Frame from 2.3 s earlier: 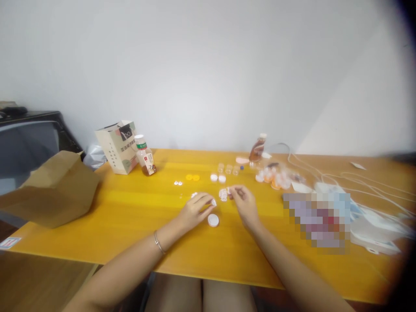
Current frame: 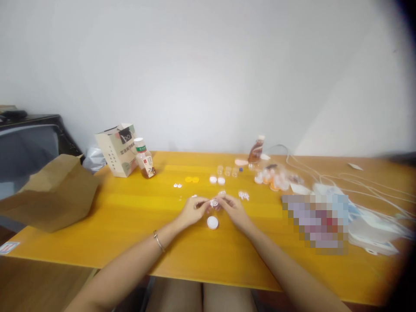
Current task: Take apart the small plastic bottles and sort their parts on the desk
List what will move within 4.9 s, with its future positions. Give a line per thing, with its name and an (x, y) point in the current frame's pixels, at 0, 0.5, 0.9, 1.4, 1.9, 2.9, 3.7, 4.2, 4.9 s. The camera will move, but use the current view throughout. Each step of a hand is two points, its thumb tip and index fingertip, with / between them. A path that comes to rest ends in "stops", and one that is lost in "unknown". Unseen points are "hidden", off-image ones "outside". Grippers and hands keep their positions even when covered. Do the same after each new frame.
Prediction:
round white plastic cap: (213, 223) (213, 223) (213, 223) (213, 223) (213, 223) (213, 222) (213, 221) (234, 184) (228, 183)
left hand: (211, 202)/(212, 210) (212, 203)/(214, 211) (208, 199)/(210, 206) (207, 200)/(208, 207) (210, 203)/(211, 209) (211, 231)/(213, 219) stops
right hand: (216, 198)/(214, 202) (214, 202)/(216, 206) (227, 192)/(225, 193) (222, 196)/(219, 195) (212, 206)/(211, 200) (252, 194)/(251, 195) (215, 226)/(215, 220) (233, 187)/(234, 183) (227, 185)/(228, 181)

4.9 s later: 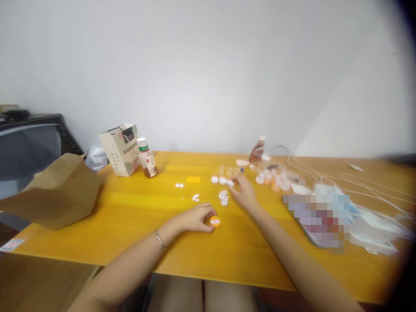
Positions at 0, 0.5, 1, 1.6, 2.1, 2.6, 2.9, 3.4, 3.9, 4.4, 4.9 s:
left hand: (212, 229)/(216, 219) (215, 225)/(214, 217) (213, 221)/(212, 221) (197, 199)/(197, 201) (197, 198)/(197, 200) (209, 210)/(211, 210) (217, 221)/(218, 220) (219, 221)/(217, 219) (218, 218)/(217, 217) (196, 196)/(193, 199) (202, 200)/(201, 202)
right hand: (229, 185)/(229, 181) (217, 228)/(215, 217) stops

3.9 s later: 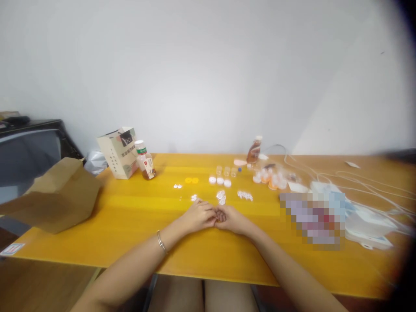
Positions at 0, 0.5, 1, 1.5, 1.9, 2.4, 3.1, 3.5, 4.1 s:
left hand: (215, 217)/(214, 217) (193, 196)/(191, 199) (199, 201)/(198, 202) (211, 216)/(209, 215) (209, 217)/(209, 217) (211, 216)/(210, 216) (181, 192)/(181, 195) (178, 198)/(178, 200) (176, 195)/(177, 198)

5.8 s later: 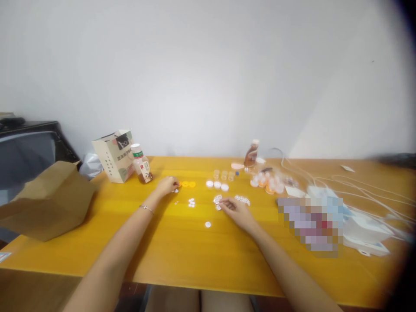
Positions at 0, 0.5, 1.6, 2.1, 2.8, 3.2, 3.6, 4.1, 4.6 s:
clear plastic cover: hidden hidden (215, 215) (208, 222) stops
left hand: (177, 186)/(178, 187) (200, 209)/(203, 209) (181, 188)/(184, 186) (179, 190)/(183, 187) (209, 235)/(204, 226) stops

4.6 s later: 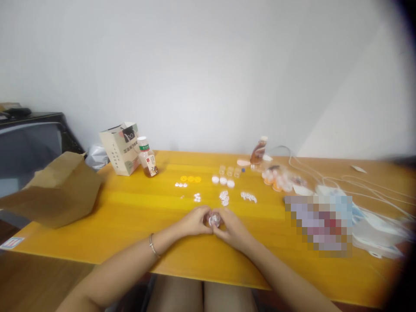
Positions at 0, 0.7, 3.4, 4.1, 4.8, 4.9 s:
clear plastic cover: (216, 218) (214, 220) (239, 173) hidden hidden hidden
small white plastic insert: hidden hidden (213, 222) (212, 221) (225, 206) (224, 204)
right hand: (214, 223)/(211, 217) (213, 224)/(210, 221) (239, 174)/(240, 168) (213, 223)/(213, 224) (221, 209)/(221, 208) (223, 207)/(221, 207)

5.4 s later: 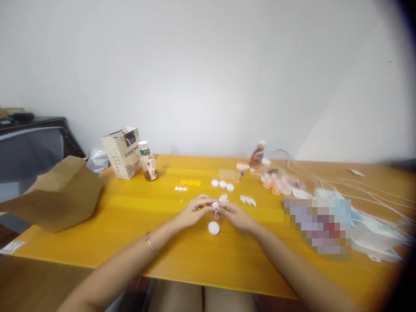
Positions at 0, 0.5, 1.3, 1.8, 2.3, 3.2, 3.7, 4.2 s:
right hand: (216, 207)/(215, 216) (218, 202)/(213, 206) (216, 206)/(211, 208) (216, 205)/(215, 208) (228, 196)/(226, 199) (226, 200)/(224, 200) (219, 205)/(216, 205) (216, 209)/(213, 208)

